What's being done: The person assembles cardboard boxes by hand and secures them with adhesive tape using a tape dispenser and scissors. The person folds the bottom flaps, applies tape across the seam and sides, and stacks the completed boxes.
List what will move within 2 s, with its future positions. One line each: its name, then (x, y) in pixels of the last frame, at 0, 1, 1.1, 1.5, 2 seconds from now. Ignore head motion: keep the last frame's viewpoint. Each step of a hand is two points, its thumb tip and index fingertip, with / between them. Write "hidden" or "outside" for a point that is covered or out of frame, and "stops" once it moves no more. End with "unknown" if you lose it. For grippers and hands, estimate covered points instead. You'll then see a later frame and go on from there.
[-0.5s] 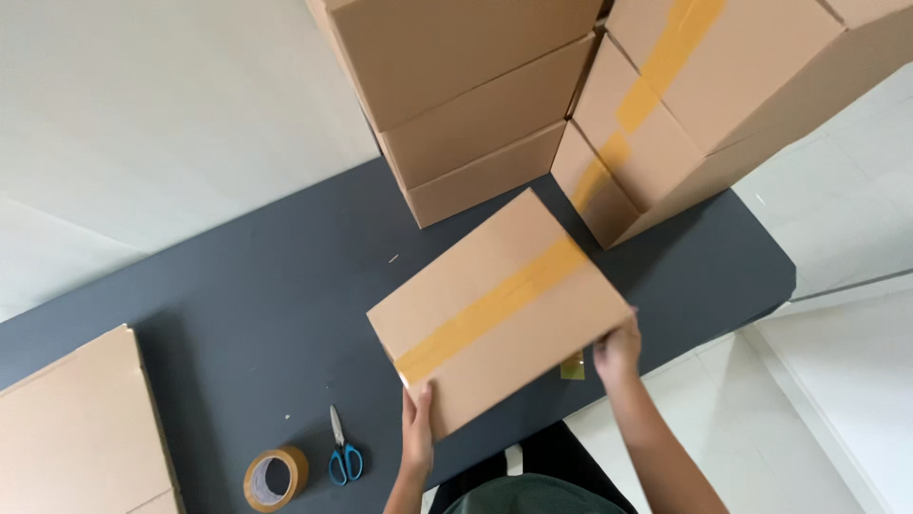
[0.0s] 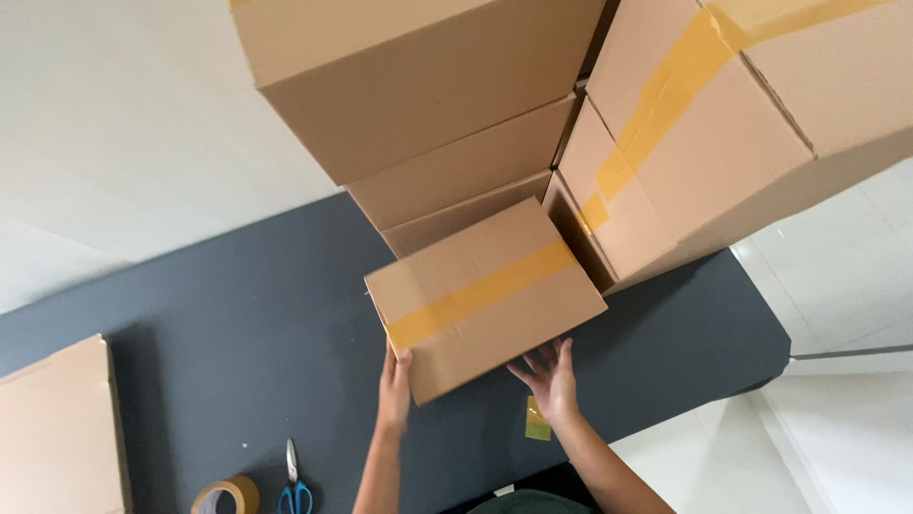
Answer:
taped cardboard box: (485, 297) (484, 287) (482, 280) (484, 278) (539, 244)
left hand: (405, 352)/(399, 330) (394, 318)/(395, 304) (393, 316)/(393, 301) (394, 316)/(393, 305) (380, 405)/(376, 384)
right hand: (568, 341)/(549, 327) (540, 343)/(523, 344) (540, 338)/(523, 340) (543, 336)/(521, 336) (517, 365)/(499, 364)

